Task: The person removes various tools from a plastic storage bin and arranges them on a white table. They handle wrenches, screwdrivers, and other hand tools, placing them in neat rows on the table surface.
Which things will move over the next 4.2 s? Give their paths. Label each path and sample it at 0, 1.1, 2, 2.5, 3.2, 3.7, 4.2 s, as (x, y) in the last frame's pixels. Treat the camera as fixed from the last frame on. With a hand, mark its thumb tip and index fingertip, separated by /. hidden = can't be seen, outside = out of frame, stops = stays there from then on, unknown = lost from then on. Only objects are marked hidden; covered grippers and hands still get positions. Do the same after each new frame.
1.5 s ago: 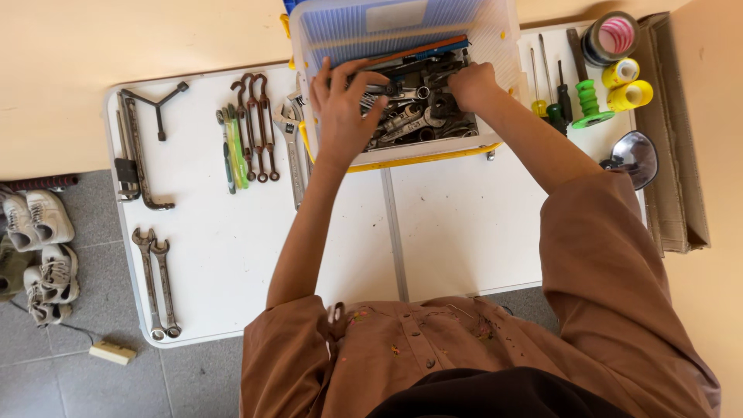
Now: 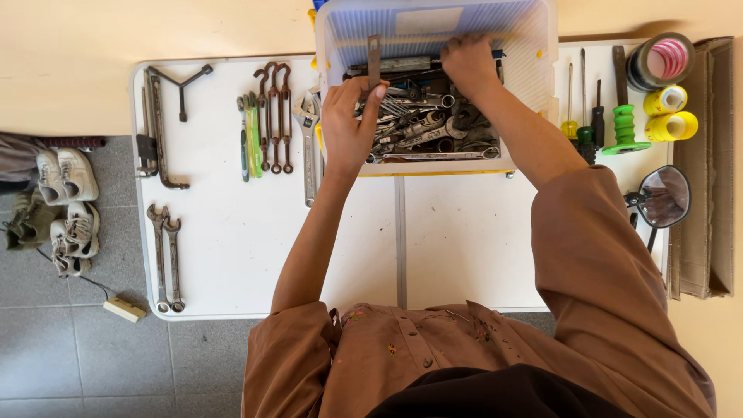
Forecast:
orange hacksaw blade: hidden hidden (528, 182) (554, 126) (543, 118) stops
flat slotted metal bracket: (374, 64) (303, 204) (339, 228) (426, 244) (426, 252) stops
left hand: (384, 86)/(381, 86) (311, 211)/(319, 205) (346, 233)/(351, 231) (431, 249)/(433, 245) (432, 259)/(434, 254) (433, 262)/(435, 257) (433, 265)/(435, 259)
right hand: (459, 61)/(458, 54) (482, 188)/(473, 169) (516, 223)/(518, 210) (547, 176)/(551, 165) (527, 187)/(529, 170) (531, 186)/(527, 165) (532, 184)/(533, 164)

